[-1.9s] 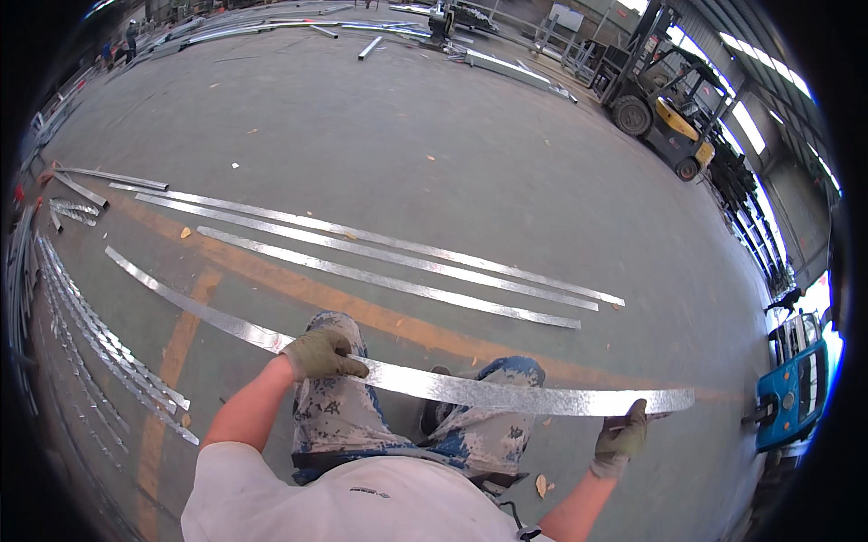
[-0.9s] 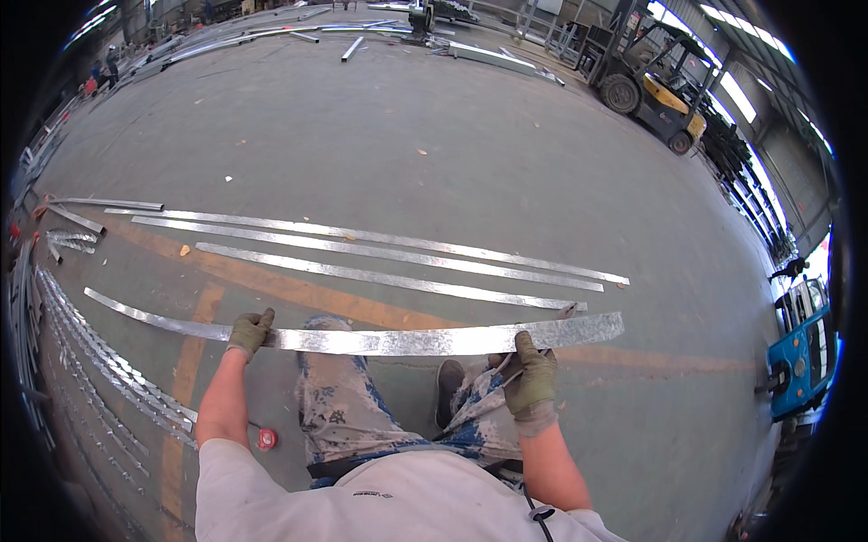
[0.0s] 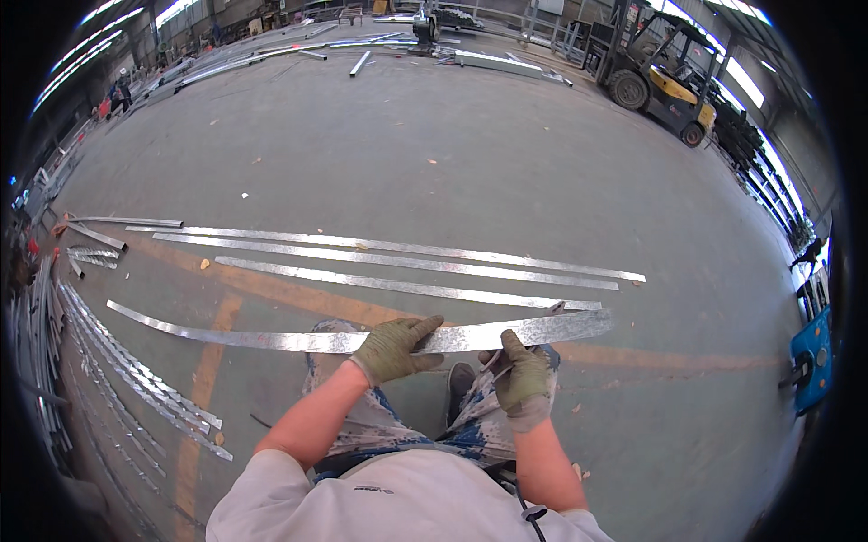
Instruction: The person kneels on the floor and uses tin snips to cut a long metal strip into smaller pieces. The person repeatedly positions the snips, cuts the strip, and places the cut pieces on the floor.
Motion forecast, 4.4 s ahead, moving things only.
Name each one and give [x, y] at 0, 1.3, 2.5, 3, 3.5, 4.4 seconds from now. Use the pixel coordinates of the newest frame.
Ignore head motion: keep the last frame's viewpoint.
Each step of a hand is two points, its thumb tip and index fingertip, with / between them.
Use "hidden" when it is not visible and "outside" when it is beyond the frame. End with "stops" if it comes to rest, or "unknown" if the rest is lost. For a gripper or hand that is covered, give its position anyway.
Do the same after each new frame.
long galvanized metal strip: [339, 343] [333, 334] [404, 331] stops
steel pliers (snips): [498, 363] [479, 346] [554, 378] [559, 375] stops
left hand: [434, 359]/[437, 320] [438, 345]/[436, 301] [504, 342]/[495, 309] stops
right hand: [506, 332]/[511, 328] [485, 313]/[488, 308] [542, 388]/[540, 380] [550, 387]/[549, 383] [557, 387]/[556, 381] [561, 388]/[565, 378]

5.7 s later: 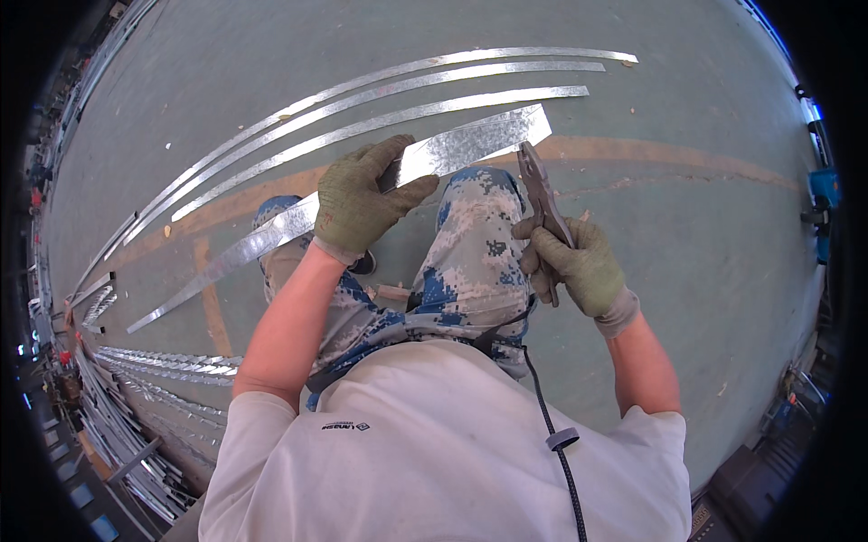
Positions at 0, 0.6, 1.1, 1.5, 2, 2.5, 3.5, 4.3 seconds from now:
long galvanized metal strip: [306, 213] [293, 224] [296, 219] [296, 220] [290, 221] [297, 220] stops
steel pliers (snips): [544, 206] [536, 220] [530, 214] [535, 211] [531, 209] [530, 213] [527, 214] [481, 225]
left hand: [427, 184]/[407, 143] [420, 188]/[398, 143] [424, 187]/[402, 142] [420, 191]/[405, 137] [405, 187]/[399, 133] stops
right hand: [534, 231]/[520, 239] [543, 248]/[506, 256] [531, 235]/[495, 232] [537, 235]/[499, 230] [531, 234]/[496, 229] [531, 232]/[492, 227] [524, 238]/[489, 234] [472, 253]/[477, 236]

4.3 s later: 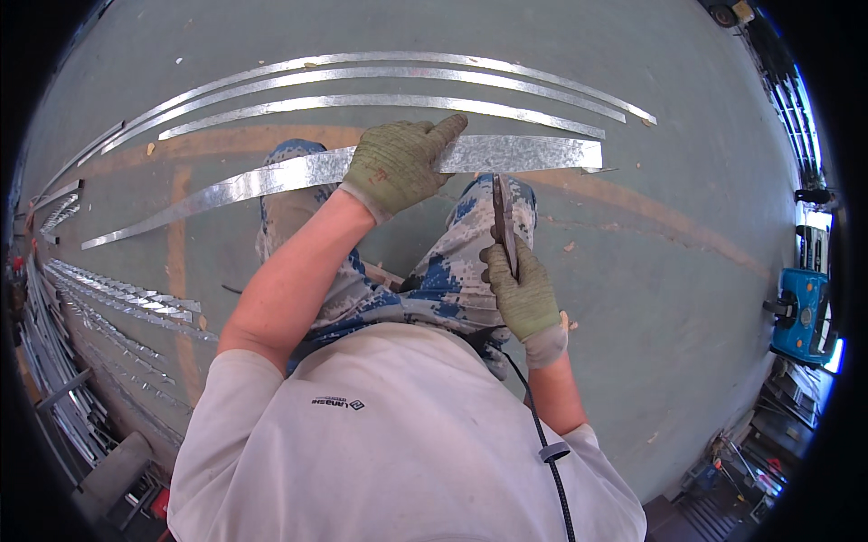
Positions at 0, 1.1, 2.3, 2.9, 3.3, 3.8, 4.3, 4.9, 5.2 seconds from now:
steel pliers (snips): [505, 228] [505, 226] [496, 230] [482, 230] [483, 226] [480, 223] [475, 228] [476, 233] [470, 226]
left hand: [441, 170]/[458, 118] [436, 169]/[456, 121] [438, 172]/[450, 132] [451, 144]/[461, 129] [455, 144]/[465, 126] [454, 144]/[463, 127] [450, 138]/[459, 130] [439, 113]/[453, 126] [450, 127]/[452, 131]
right hand: [492, 251]/[495, 236] [490, 247]/[490, 249] [492, 258]/[458, 252] [471, 252]/[463, 240] [472, 250]/[475, 240] [466, 246]/[464, 243] [462, 251]/[447, 254] [480, 258]/[449, 257] [470, 254]/[433, 246]

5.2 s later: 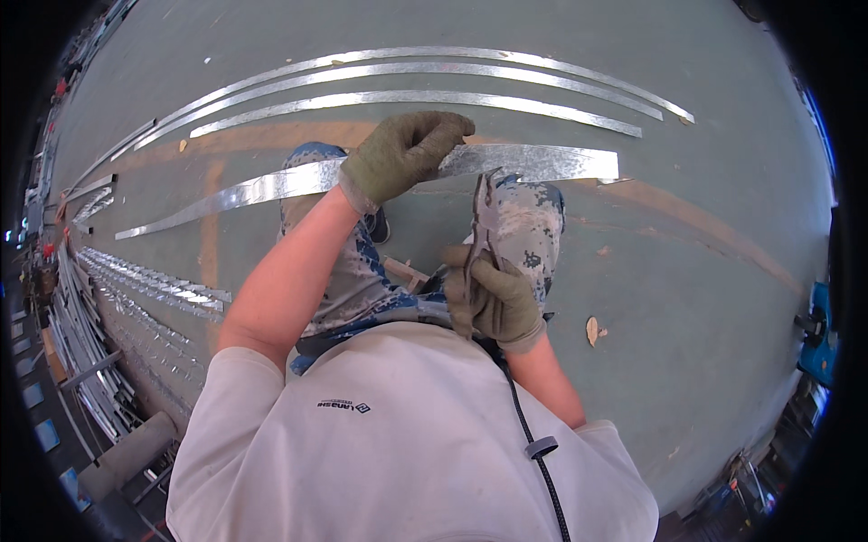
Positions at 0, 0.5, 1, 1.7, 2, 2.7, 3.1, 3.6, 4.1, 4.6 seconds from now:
long galvanized metal strip: [330, 175] [441, 150] [333, 163] [390, 140] [369, 157] [354, 163] [354, 164] [354, 164] [362, 166] [345, 165]
steel pliers (snips): [484, 233] [459, 226] [441, 233] [539, 230] [539, 236] [503, 225] [503, 224] [493, 222] [478, 224] [474, 234]
left hand: [460, 129]/[467, 132] [430, 144]/[434, 118] [326, 192]/[317, 135] [394, 156]/[398, 113] [413, 166]/[413, 130] [409, 160]/[417, 127] [409, 160]/[417, 128] [401, 160]/[413, 128] [396, 158]/[409, 133] [404, 154]/[413, 126]
right hand: [483, 262]/[446, 253] [459, 255]/[422, 254] [438, 254]/[406, 261] [536, 245]/[496, 227] [523, 255]/[503, 238] [488, 249]/[499, 235] [487, 245]/[497, 234] [474, 246]/[468, 250] [480, 260]/[445, 259] [462, 258]/[453, 248]

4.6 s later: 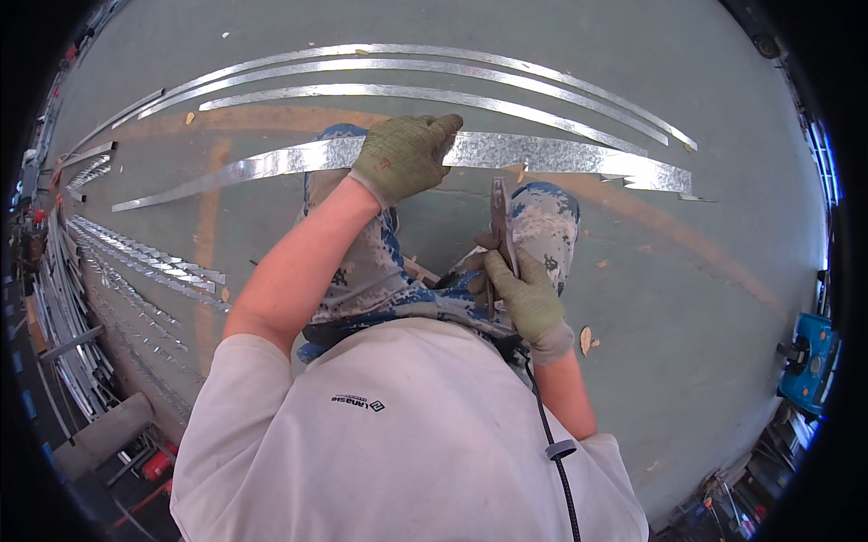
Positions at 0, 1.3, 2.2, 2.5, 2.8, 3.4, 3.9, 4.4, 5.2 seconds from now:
long galvanized metal strip: [380, 150] [360, 152] [369, 154] [382, 154] [383, 150] [396, 153] [381, 154] [385, 155] [424, 145]
steel pliers (snips): [502, 233] [505, 219] [493, 224] [494, 227] [492, 224] [482, 228] [482, 223] [482, 220] [576, 221]
left hand: [440, 148]/[453, 121] [449, 167]/[459, 122] [450, 132]/[463, 123] [450, 132]/[460, 123] [447, 132]/[459, 124] [442, 136]/[449, 128] [442, 138]/[454, 129] [383, 185]/[380, 126] [455, 171]/[450, 128]
right hand: [490, 254]/[479, 245] [487, 240]/[491, 239] [479, 246]/[464, 242] [495, 250]/[466, 245] [494, 245]/[458, 237] [489, 237]/[447, 265] [484, 242]/[443, 263] [489, 241]/[443, 264] [576, 243]/[528, 255]

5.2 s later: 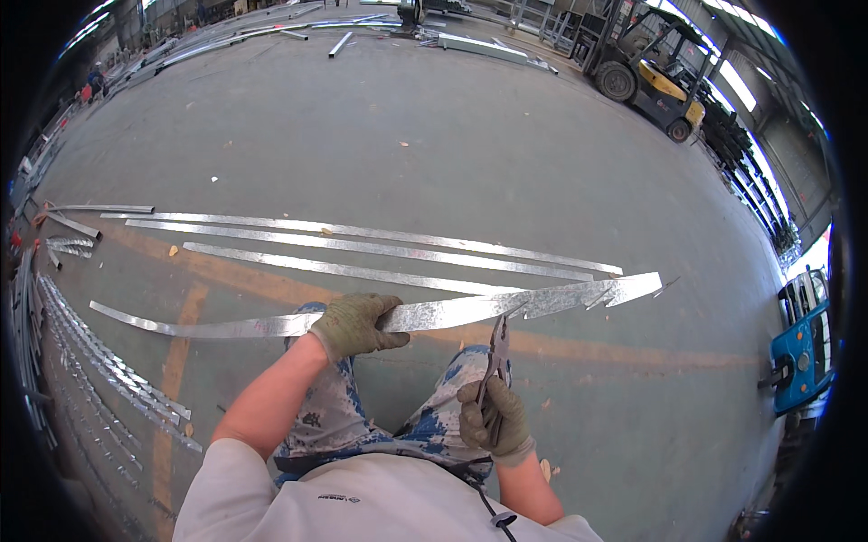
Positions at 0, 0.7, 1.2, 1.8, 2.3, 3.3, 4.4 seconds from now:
steel pliers (snips): [496, 363] [469, 385] [456, 384] [449, 375] [448, 373] [440, 375] [441, 375]
left hand: [403, 339]/[398, 307] [386, 333]/[378, 316] [386, 333]/[380, 310] [386, 336]/[384, 305] [385, 334]/[385, 303] [378, 324]/[382, 307] [378, 327]/[383, 308]
right hand: [499, 379]/[463, 394] [457, 397]/[443, 398] [445, 397]/[442, 402] [438, 389]/[440, 396] [436, 390]/[442, 391] [434, 388]/[412, 393] [444, 385]/[414, 390]

